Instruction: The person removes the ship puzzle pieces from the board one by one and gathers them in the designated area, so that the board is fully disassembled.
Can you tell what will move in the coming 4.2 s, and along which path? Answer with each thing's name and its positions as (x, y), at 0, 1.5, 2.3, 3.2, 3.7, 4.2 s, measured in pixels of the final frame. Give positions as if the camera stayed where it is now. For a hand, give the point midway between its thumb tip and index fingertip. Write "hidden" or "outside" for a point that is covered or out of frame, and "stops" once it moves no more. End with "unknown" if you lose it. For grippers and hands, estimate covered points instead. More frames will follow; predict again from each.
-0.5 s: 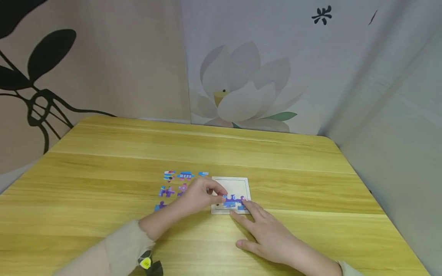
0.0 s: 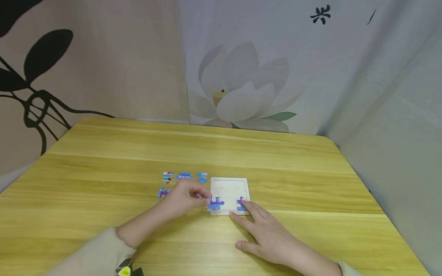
blue and purple ship puzzle edge piece: (215, 204) (183, 210) (182, 211) (177, 211) stops
left hand: (207, 201) (176, 207) (175, 209) (188, 200) (205, 199) (218, 198)

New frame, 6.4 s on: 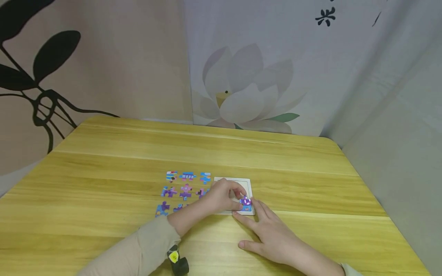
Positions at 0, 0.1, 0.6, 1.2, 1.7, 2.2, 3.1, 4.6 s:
purple, white and blue puzzle corner piece: (246, 205) (246, 205) (246, 204) (243, 200) (230, 199) (217, 203) (203, 210) (205, 210)
left hand: (240, 202) (240, 202) (241, 199) (238, 195) (225, 193) (212, 196) (200, 205) (202, 208)

